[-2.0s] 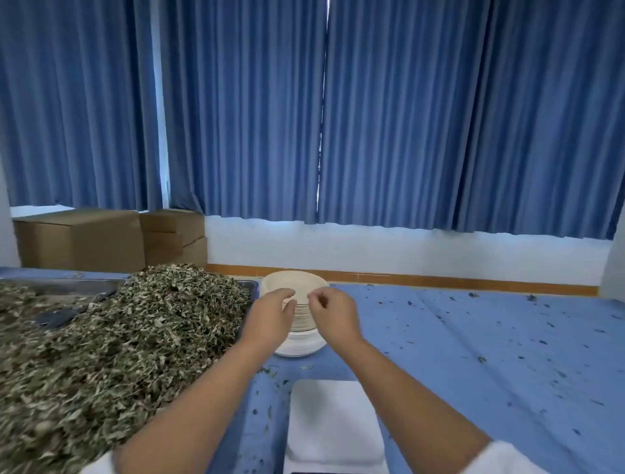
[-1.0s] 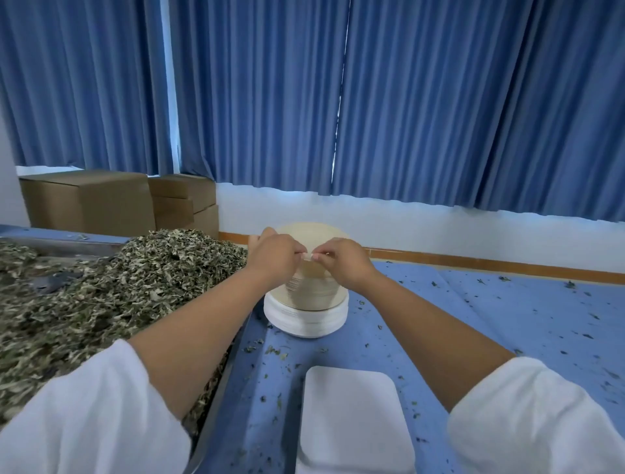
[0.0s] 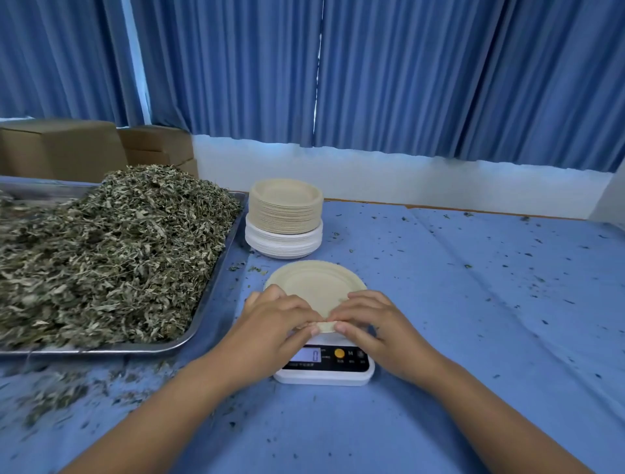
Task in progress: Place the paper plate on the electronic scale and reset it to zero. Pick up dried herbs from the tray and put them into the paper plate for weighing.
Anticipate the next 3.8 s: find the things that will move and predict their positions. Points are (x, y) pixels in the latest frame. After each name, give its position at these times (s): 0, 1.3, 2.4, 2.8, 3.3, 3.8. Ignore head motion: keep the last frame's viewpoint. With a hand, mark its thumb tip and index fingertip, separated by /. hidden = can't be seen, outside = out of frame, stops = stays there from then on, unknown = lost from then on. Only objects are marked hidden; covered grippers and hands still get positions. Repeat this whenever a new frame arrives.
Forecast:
handful of dried herbs: hidden hidden hidden (172, 237) (234, 190) (321, 290)
left hand: (321, 326)/(330, 319) (254, 275)/(273, 275) (243, 289)/(248, 284) (243, 282)/(251, 278) (244, 279)/(248, 269) (252, 284)/(256, 275)
right hand: (335, 324)/(326, 317) (374, 338)/(383, 352) (172, 287)/(164, 256) (164, 245)/(159, 224) (225, 200)/(222, 189) (317, 291)/(314, 281)

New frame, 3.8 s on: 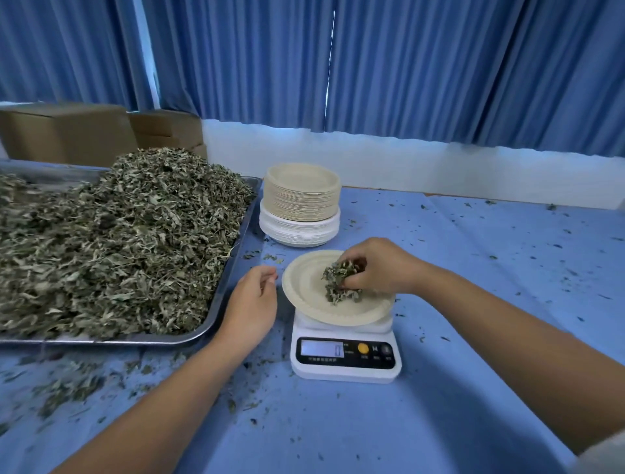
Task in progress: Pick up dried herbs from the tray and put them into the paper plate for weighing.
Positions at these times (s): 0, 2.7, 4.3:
handful of dried herbs: hidden (219, 195) (339, 281)
right hand: (337, 282)/(334, 272) (205, 208)/(217, 207) (317, 255)/(317, 250)

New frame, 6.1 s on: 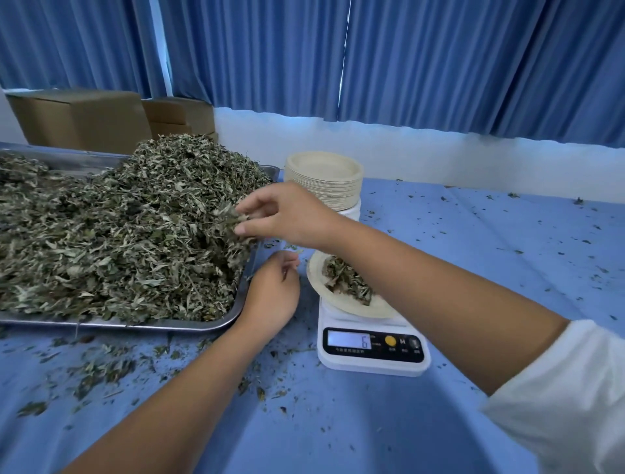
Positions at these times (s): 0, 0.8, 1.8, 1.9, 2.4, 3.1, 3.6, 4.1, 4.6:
beige paper plate: (353, 286) (353, 286) (353, 286) (353, 286) (353, 286) (353, 286) (380, 281) (411, 255) (438, 223)
pinch of dried herbs: (230, 221) (370, 272) hidden hidden hidden hidden hidden hidden hidden
pinch of dried herbs: hidden hidden (366, 269) (367, 258) (369, 229) hidden hidden hidden hidden
left hand: (284, 264)/(292, 254) (287, 256)/(291, 238) (294, 263)/(298, 243) (293, 263)/(299, 243) (293, 262)/(297, 241) (299, 264)/(307, 255) (311, 261)/(311, 254) (336, 239)/(344, 242) (393, 227)/(391, 229)
right hand: (237, 232)/(236, 217) (360, 274)/(363, 266) (363, 276)/(361, 267) (362, 256)/(363, 253) (361, 219)/(365, 220) (246, 226)/(240, 223) (397, 253)/(404, 259) (425, 243)/(431, 249) (458, 244)/(465, 239)

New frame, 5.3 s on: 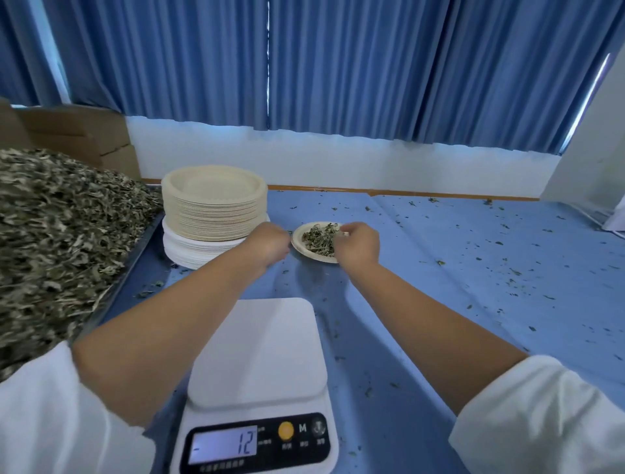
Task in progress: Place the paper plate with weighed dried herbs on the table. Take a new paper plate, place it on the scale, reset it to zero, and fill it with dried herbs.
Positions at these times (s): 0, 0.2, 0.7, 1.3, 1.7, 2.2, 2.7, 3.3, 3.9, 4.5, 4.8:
beige paper plate: (215, 185) (215, 185) (210, 180) (207, 164) (225, 313) (227, 374) (239, 373) (201, 388) stops
left hand: (283, 242)/(288, 242) (260, 210)/(268, 226) (186, 192)/(201, 202) (192, 175)/(197, 192) (238, 351)/(250, 345) (240, 393)/(259, 372) (182, 342)/(191, 312) (143, 346)/(162, 314) (160, 367)/(180, 346) (159, 350)/(177, 338) (159, 352)/(154, 368)
right hand: (341, 234)/(339, 232) (275, 208)/(266, 211) (226, 198)/(229, 218) (230, 185)/(223, 189) (287, 347)/(269, 334) (307, 374)/(287, 376) (310, 363)/(292, 362) (340, 359)/(329, 406) (330, 384)/(324, 423) (47, 332)/(55, 304) (19, 355)/(8, 309)

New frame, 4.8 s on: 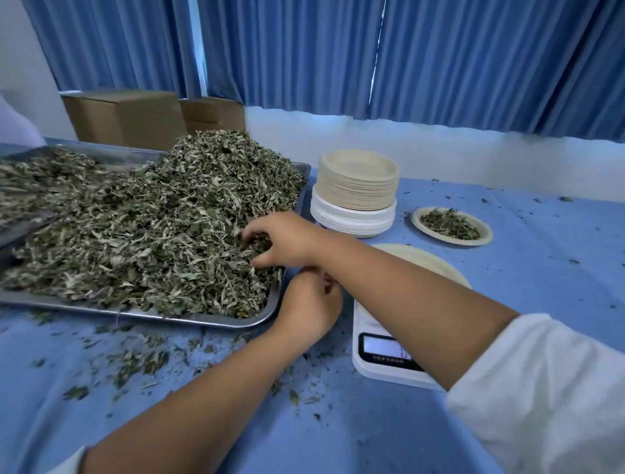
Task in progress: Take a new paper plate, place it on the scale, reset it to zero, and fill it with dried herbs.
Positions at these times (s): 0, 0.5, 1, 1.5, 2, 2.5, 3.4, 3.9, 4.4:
small clump of dried herbs: hidden (254, 236) (266, 199) (393, 241) (404, 278) (410, 272) stops
small clump of dried herbs: hidden hidden hidden hidden hidden hidden (253, 277) (269, 223) (407, 254)
left hand: (329, 281)/(332, 289) (328, 284)/(322, 295) (333, 272)/(340, 271) stops
right hand: (251, 264)/(241, 235) (247, 242)/(240, 233) (257, 204)/(258, 192) (387, 242)/(388, 230) (392, 285)/(387, 273) (365, 226)/(362, 222) (251, 283)/(239, 265) (272, 228)/(272, 217) (406, 259)/(405, 248)

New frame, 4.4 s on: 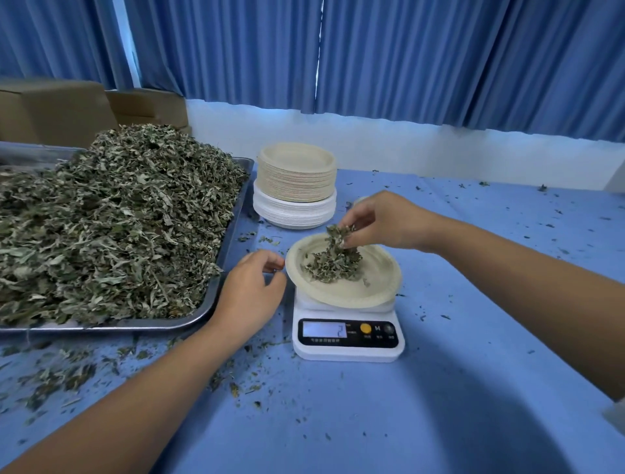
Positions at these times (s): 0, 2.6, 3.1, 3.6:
pinch of dried herbs: hidden hidden (181, 296) (204, 227)
right hand: (340, 245)/(338, 235) (186, 299)/(174, 277) (178, 303)/(180, 290) (209, 236)/(211, 229)

